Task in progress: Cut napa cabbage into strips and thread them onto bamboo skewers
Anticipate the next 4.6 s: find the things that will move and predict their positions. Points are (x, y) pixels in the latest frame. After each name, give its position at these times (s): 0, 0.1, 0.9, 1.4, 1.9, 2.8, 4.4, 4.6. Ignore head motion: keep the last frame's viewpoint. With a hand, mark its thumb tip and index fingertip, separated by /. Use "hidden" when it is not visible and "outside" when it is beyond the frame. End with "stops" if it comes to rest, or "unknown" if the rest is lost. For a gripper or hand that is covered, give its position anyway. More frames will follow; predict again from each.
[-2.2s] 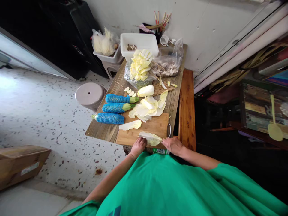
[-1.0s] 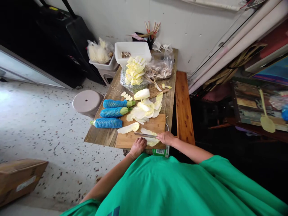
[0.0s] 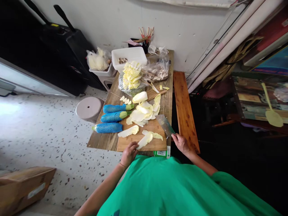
cleaver: (165, 125) (166, 125) (173, 125) (176, 125) (172, 126) (146, 143) (151, 145) (148, 145)
napa cabbage leaf: (145, 140) (145, 137) (129, 128) stops
napa cabbage strip: (154, 135) (154, 135) (157, 130) (158, 102) (156, 103) stops
napa cabbage leaf: (143, 109) (143, 109) (143, 109) (144, 109) (145, 110) (143, 144) (142, 147) (140, 147)
left hand: (136, 151)/(139, 148) (134, 147)/(137, 143) (151, 136)/(153, 133) (156, 111)/(157, 107) (142, 103)/(142, 105) (144, 152)/(146, 149) (144, 152)/(147, 148) (143, 151)/(144, 148)
right hand: (173, 136)/(172, 137) (174, 136)/(173, 137) (179, 137)/(177, 136) (182, 135)/(180, 135) (178, 137)/(176, 137) (158, 149)/(161, 150) (162, 148)/(165, 149) (163, 148)/(166, 150)

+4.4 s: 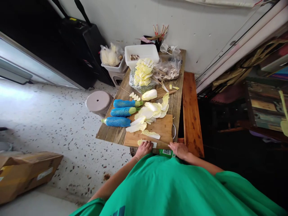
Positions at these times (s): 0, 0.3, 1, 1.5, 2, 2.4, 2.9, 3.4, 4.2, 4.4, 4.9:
cleaver: (158, 142) (155, 142) (163, 135) (167, 134) (177, 135) (175, 133) (167, 135) (166, 135) (174, 132) (175, 131) (157, 138)
napa cabbage leaf: (147, 143) (146, 143) (149, 126) (151, 114) (163, 101) stops
napa cabbage strip: (151, 134) (151, 134) (151, 134) (151, 134) (151, 134) (150, 133) (141, 135) (135, 124) stops
napa cabbage leaf: hidden hidden hidden hidden hidden (151, 106) (151, 106) (151, 106) (149, 105) (140, 99) (154, 141)
right hand: (169, 146)/(172, 148) (170, 147)/(173, 148) (172, 145)/(172, 147) (177, 146)/(175, 148) (185, 146)/(184, 149) (182, 145)/(181, 147) (176, 146)/(174, 148) (175, 146)/(173, 148) (181, 143)/(179, 145) (182, 142)/(179, 144) (166, 144)/(168, 145)

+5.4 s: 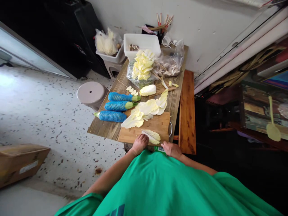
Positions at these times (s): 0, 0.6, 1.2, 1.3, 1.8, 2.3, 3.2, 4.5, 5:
cleaver: (153, 139) (151, 137) (152, 136) (151, 135) (144, 130) (169, 125) (178, 126) (150, 134) (151, 133)
napa cabbage leaf: (151, 136) (151, 137) (152, 137) (152, 137) (138, 136) (132, 120) stops
napa cabbage strip: hidden hidden hidden hidden (152, 131) (155, 133) (163, 100) stops
napa cabbage leaf: hidden hidden hidden hidden hidden hidden (149, 106) (152, 129) (152, 135)
left hand: (147, 141)/(150, 139) (147, 142)/(149, 140) (147, 142)/(149, 140) (148, 141)/(150, 140) (132, 142)/(135, 137) (151, 135)/(154, 131) (145, 108)/(142, 105) (151, 141)/(153, 137) (149, 141)/(151, 138)
right hand: (162, 145)/(164, 147) (163, 143)/(165, 144) (162, 140)/(165, 141) (160, 140)/(162, 140) (156, 136)/(158, 137) (176, 138)/(174, 138) (183, 137)/(180, 138) (166, 136)/(167, 137) (163, 137)/(165, 138)

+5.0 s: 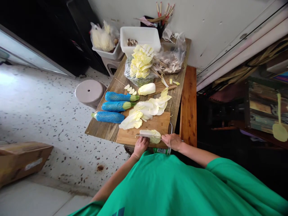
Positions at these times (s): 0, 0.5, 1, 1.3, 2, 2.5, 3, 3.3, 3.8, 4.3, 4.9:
cleaver: (149, 135) (150, 134) (150, 134) (150, 134) (147, 136) (156, 123) (172, 126) (173, 127) (175, 127) (176, 127) (150, 137)
napa cabbage leaf: (151, 136) (151, 136) (151, 136) (151, 136) (151, 136) (131, 131) (132, 118) (132, 118) (132, 118) hidden hidden
napa cabbage strip: hidden hidden hidden hidden hidden (151, 130) (155, 129) (155, 125) (160, 101) (159, 99) (159, 99)
napa cabbage leaf: hidden hidden hidden hidden hidden hidden hidden (150, 106) (149, 108) (148, 111) (152, 144)
left hand: (148, 142)/(150, 139) (148, 142)/(150, 139) (148, 142)/(150, 140) (148, 142)/(149, 140) (148, 141)/(150, 139) (127, 137)/(128, 131) (149, 131)/(152, 127) (151, 135)/(153, 131) (162, 110)/(160, 102) (148, 123)/(149, 121) (144, 146)/(147, 141)
right hand: (163, 140)/(164, 140) (161, 138)/(164, 138) (164, 138)/(166, 139) (166, 138)/(166, 139) (161, 137)/(162, 137) (166, 135)/(166, 135) (177, 139)/(176, 138) (178, 139)/(176, 139) (181, 140)/(178, 140) (181, 140)/(178, 139) (164, 145)/(166, 145)

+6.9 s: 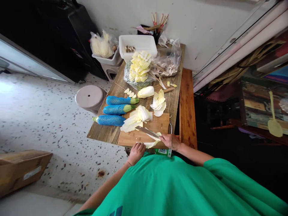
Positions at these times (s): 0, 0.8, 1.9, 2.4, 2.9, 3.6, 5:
cleaver: (149, 131) (158, 141) (178, 130) (179, 128) (179, 125) (148, 142) (140, 138)
napa cabbage leaf: (150, 145) (151, 154) hidden hidden hidden hidden hidden
napa cabbage strip: (153, 136) (153, 136) (163, 121) (159, 100) stops
napa cabbage leaf: hidden hidden (136, 118) (136, 118) (155, 135) (149, 142) (148, 145)
left hand: (144, 149)/(147, 147) (141, 156)/(140, 158) (160, 124)/(161, 119) (163, 114)/(162, 114) (147, 142)/(150, 139) (141, 147)/(144, 144) (142, 148)/(144, 145)
right hand: (160, 139)/(162, 139) (171, 144)/(174, 145) (185, 142)/(183, 143) (186, 141)/(184, 142) (184, 138)/(181, 138) (159, 148)/(161, 148) (153, 142)/(155, 142)

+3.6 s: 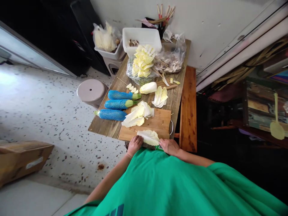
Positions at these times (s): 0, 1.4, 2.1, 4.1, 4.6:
cleaver: (149, 137) (141, 133) (149, 133) (175, 125) hidden
napa cabbage leaf: (149, 137) (148, 141) (152, 141) (137, 114) (137, 114)
napa cabbage strip: hidden (148, 132) (148, 132) (164, 126) (164, 95)
left hand: (141, 142)/(144, 139) (142, 143)/(144, 140) (144, 146)/(145, 145) (153, 129)/(155, 127) (151, 109)/(150, 109)
right hand: (159, 143)/(162, 144) (153, 138)/(156, 137) (160, 136)/(162, 137) (180, 137)/(178, 136) unknown

